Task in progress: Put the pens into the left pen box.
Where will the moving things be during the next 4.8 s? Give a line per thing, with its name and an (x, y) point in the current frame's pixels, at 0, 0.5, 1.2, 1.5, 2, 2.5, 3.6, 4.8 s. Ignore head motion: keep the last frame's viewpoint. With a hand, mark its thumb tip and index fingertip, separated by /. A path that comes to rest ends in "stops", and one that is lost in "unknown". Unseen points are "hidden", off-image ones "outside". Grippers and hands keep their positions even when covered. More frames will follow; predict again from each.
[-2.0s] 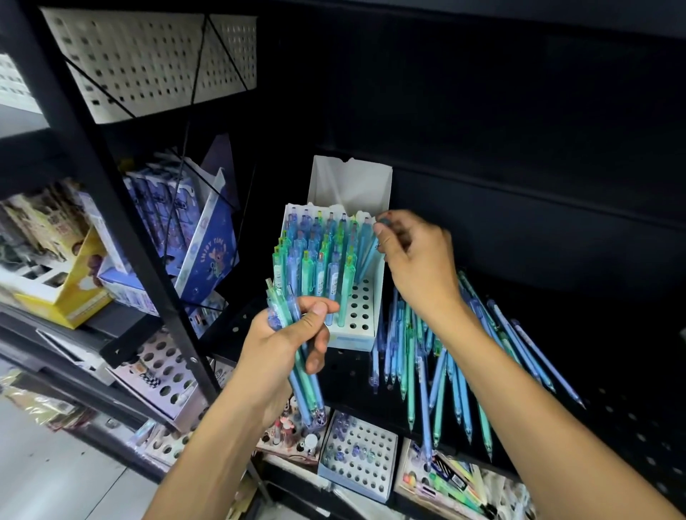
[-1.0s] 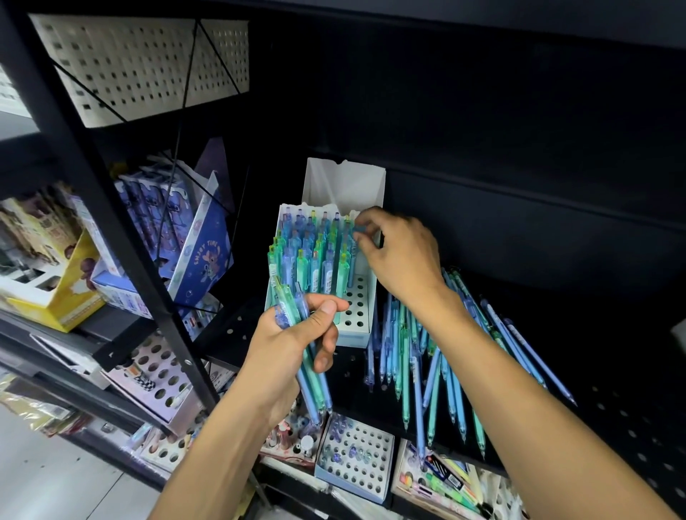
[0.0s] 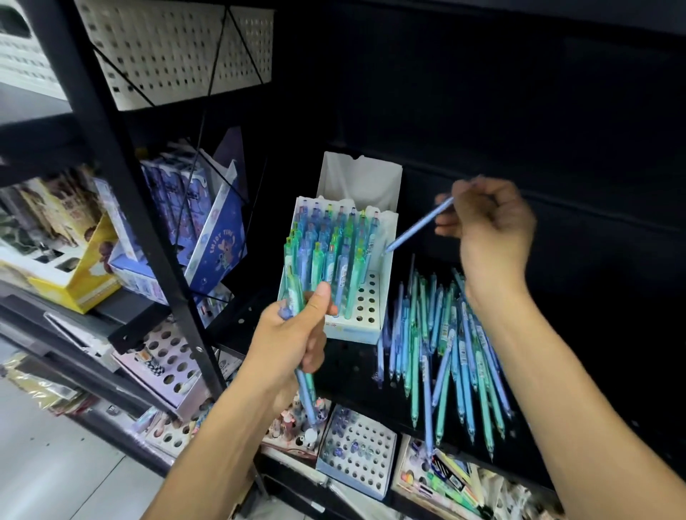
small bunch of blue and green pens: (299, 348) (295, 346) (313, 335) (319, 340) (301, 337) (304, 334) (304, 345) (313, 346)
blue gel pen: (429, 218) (377, 254) hidden hidden hidden hidden hidden hidden
green gel pen: hidden hidden (316, 306) (345, 285) (391, 246) (371, 267) hidden hidden
green gel pen: hidden hidden (316, 322) (323, 322) (303, 322) (307, 322) (387, 260) (370, 264)
left hand: (328, 285)/(330, 318) (279, 275)/(295, 296) (289, 273)/(319, 261) (287, 272)/(318, 254) (269, 273)/(300, 261) (276, 270)/(307, 263) (275, 277)/(307, 273) (296, 277)/(322, 279)
right hand: (448, 194)/(452, 196) (383, 223)/(390, 225) (328, 289)/(333, 300) (337, 308)/(337, 308) (389, 239)/(406, 209) (361, 266)/(373, 263) (380, 266)/(385, 266) (336, 321)/(338, 325)

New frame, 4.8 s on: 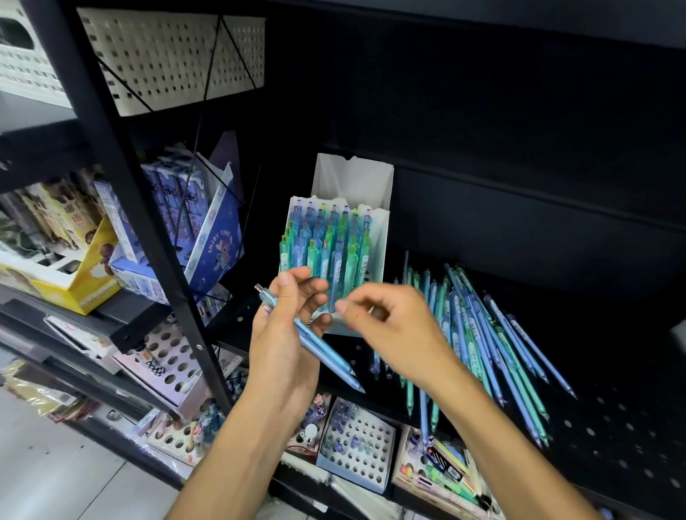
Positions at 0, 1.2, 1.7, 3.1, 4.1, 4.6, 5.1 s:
light blue gel pen: (307, 331) (379, 270) (361, 280) (362, 273) (362, 273) (362, 273) hidden
blue gel pen: (315, 348) (298, 338) (305, 332) (382, 226) (378, 232) (377, 233) (373, 244)
left hand: (292, 272)/(316, 273) (263, 269)/(291, 262) (277, 263)/(304, 259) (339, 245)/(326, 222) (340, 245)/(327, 221) (341, 244)/(326, 221) (480, 367)/(457, 333)
right hand: (331, 314)/(334, 318) (356, 287)/(365, 298) (347, 302)/(359, 309) (382, 219)/(385, 187) (380, 217)/(378, 202) (375, 216)/(373, 188) (530, 327)/(540, 320)

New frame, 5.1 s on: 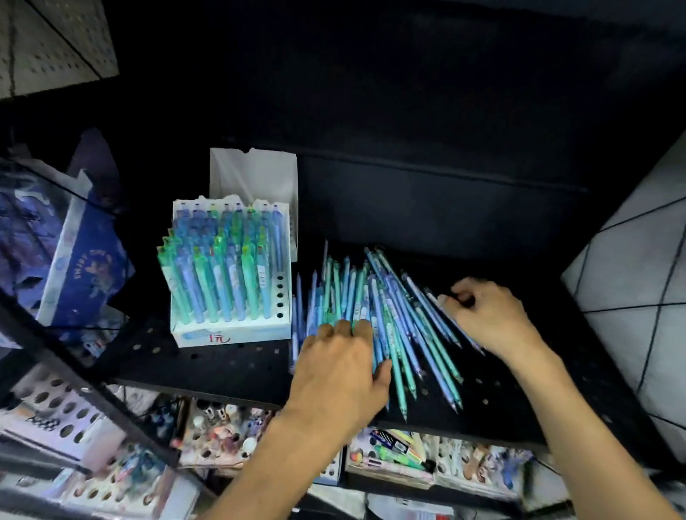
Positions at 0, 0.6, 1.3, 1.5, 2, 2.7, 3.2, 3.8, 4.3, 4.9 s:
large bunch of blue and green pens: hidden hidden hidden (367, 345) (370, 330) (370, 325) (361, 323) (357, 297) (457, 256) (484, 283)
light blue gel pen: hidden hidden hidden hidden hidden (396, 269) (471, 223) (383, 289) (474, 258) hidden
blue gel pen: hidden hidden hidden hidden hidden (411, 296) (472, 280) (488, 332) (552, 292) (500, 287)
left hand: (391, 349)/(369, 319) (395, 349)/(374, 327) (388, 349)/(366, 296) (384, 360)/(368, 290) (375, 337)/(364, 291) (393, 316)/(401, 299) (373, 306)/(387, 286) (365, 260)/(380, 268) (481, 229)/(502, 231) (510, 268)/(522, 280)
right hand: (441, 298)/(451, 289) (414, 328)/(435, 315) (436, 291)/(449, 282) (431, 299)/(439, 287) (430, 277)/(436, 282) (387, 254)/(383, 280) (456, 215)/(450, 238) (429, 279)/(435, 304) (543, 239)/(533, 245) (530, 226)/(520, 227)

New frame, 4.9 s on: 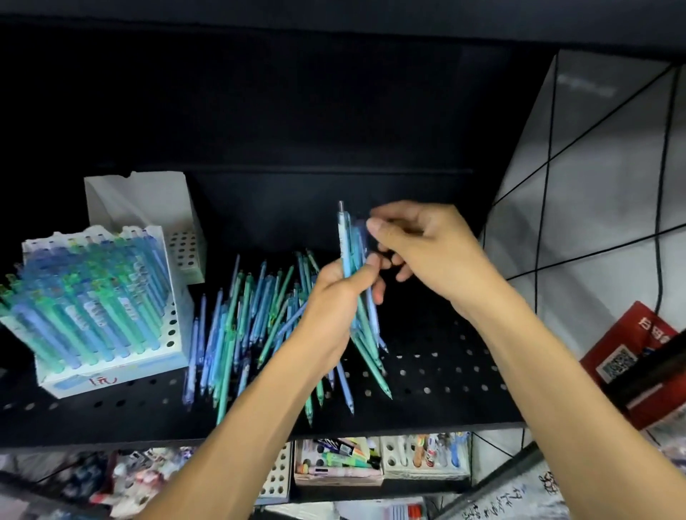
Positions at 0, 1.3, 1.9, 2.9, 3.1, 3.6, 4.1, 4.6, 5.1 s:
large bunch of blue and green pens: (356, 279) (239, 270) (265, 286) (241, 283) (237, 282) (271, 284) (313, 295) (274, 298) (260, 304)
teal gel pen: hidden hidden (325, 273) (322, 266) (328, 236) hidden hidden hidden hidden
few green and blue pens: hidden (351, 315) (364, 303) (357, 300) (355, 299) (410, 333) (321, 310) (277, 288) hidden
green gel pen: hidden (365, 363) (390, 369) (381, 372) (379, 373) (379, 373) (379, 373) (400, 358) (383, 327)
left hand: (378, 260)/(389, 270) (259, 251)/(277, 254) (285, 270)/(302, 274) (262, 267)/(281, 272) (257, 266)/(276, 270) (293, 272)/(308, 272) (328, 265)/(331, 284) (289, 266)/(301, 278) (273, 270)/(284, 280)
right hand: (381, 216)/(373, 219) (338, 318)/(354, 312) (368, 322)/(383, 302) (323, 264)/(333, 259) (330, 235)/(337, 246) (411, 325)/(417, 323) (336, 299)/(340, 302) (395, 359)/(409, 361) (359, 318)/(376, 301)

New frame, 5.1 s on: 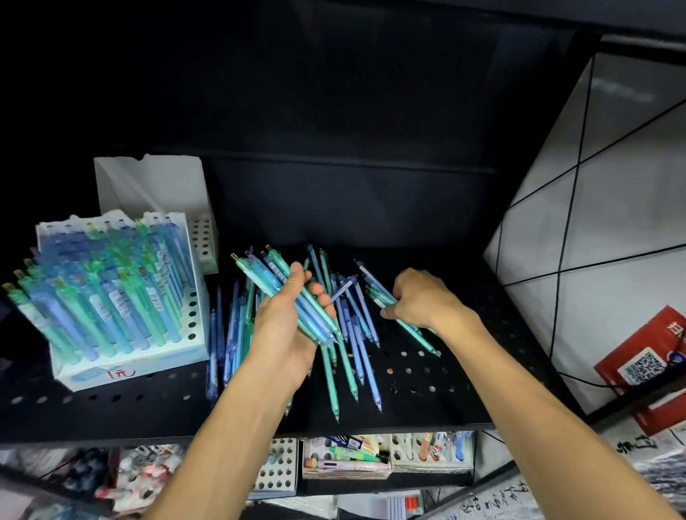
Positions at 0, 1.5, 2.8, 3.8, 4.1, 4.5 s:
large bunch of blue and green pens: (289, 298) (318, 305) (429, 281) (229, 304) (260, 306) (255, 304)
green gel pen: (405, 324) (364, 288) hidden hidden hidden hidden
few blue pens: (386, 294) (341, 281) hidden hidden hidden hidden
blue gel pen: hidden hidden hidden (338, 312) (293, 310) (292, 310)
left hand: (304, 263)/(314, 274) (330, 278)/(340, 277) (458, 286)/(450, 268) (263, 282)/(263, 282) (299, 279)/(297, 292) (285, 275)/(293, 288)
right hand: (380, 313)/(395, 297) (317, 262)/(333, 293) (487, 286)/(476, 275) (318, 293)/(340, 298) (286, 310)/(299, 326) (364, 286)/(375, 299)

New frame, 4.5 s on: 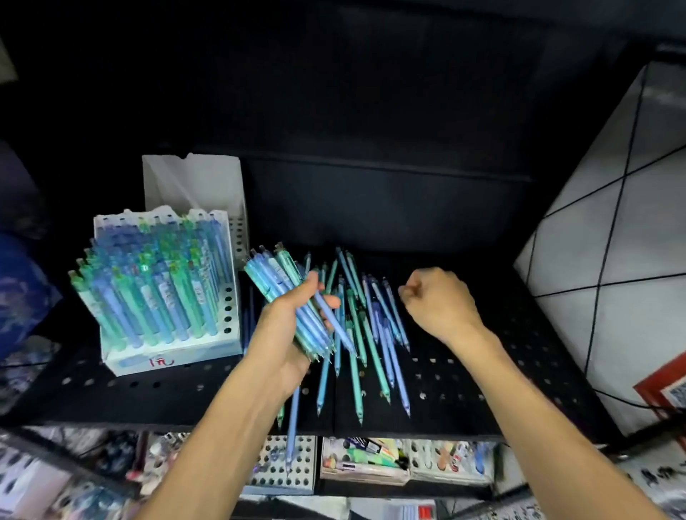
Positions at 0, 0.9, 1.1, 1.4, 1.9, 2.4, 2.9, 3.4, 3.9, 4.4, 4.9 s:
large bunch of blue and green pens: (292, 302) (119, 274) (78, 290) (61, 307) (66, 309) (62, 314) (75, 317) (143, 317) (79, 325) (87, 325) (95, 325)
blue gel pen: (397, 313) (315, 249) (229, 226) (214, 239) (215, 240) (214, 247) (221, 251) (210, 253) (194, 256) hidden hidden
blue gel pen: hidden hidden hidden hidden hidden hidden hidden (176, 321) (246, 218) (220, 255) (214, 261)
left hand: (321, 275)/(329, 289) (169, 253)/(163, 248) (127, 266)/(124, 259) (111, 280)/(112, 271) (116, 284)/(116, 274) (114, 286)/(113, 275) (126, 290)/(121, 281) (188, 302)/(193, 289) (126, 301)/(121, 296) (136, 300)/(127, 296) (141, 301)/(134, 297)
right hand: (394, 291)/(404, 304) (310, 250)/(312, 229) (231, 227)/(235, 156) (215, 240)/(197, 184) (212, 243)/(203, 196) (209, 232)/(210, 222) (203, 231)/(214, 231) (137, 265)/(154, 273) (265, 185)/(252, 179) (222, 224)/(224, 212) (213, 233)/(214, 222)

